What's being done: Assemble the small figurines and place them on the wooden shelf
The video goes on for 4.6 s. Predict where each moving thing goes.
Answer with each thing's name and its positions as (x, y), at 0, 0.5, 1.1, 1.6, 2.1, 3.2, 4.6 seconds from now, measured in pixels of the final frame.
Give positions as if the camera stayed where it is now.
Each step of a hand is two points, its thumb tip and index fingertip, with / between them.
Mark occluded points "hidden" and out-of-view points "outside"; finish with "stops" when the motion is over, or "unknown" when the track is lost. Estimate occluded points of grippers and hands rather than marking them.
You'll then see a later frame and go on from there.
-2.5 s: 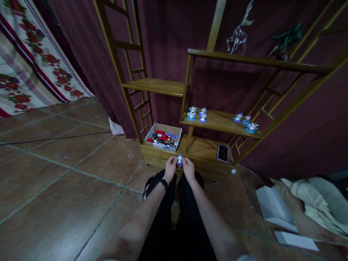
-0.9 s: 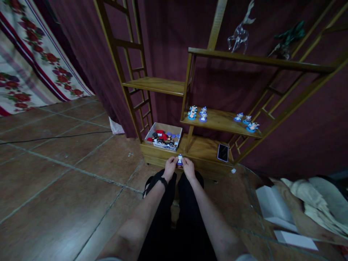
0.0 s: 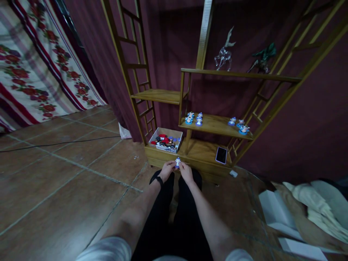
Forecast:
purple and white duck figurine: (177, 163) (174, 171) (174, 163) (173, 163) (174, 165) (174, 165) (176, 162)
left hand: (177, 164)/(177, 164) (173, 176)/(173, 173) (175, 168)/(175, 164) (175, 167)/(174, 164) (176, 170)/(175, 166) (175, 170)/(175, 166) (176, 166)/(175, 164)
right hand: (180, 164)/(177, 167) (175, 172)/(172, 173) (177, 167)/(176, 164) (175, 167)/(175, 164) (178, 169)/(176, 166) (176, 169)/(175, 166) (177, 167)/(177, 163)

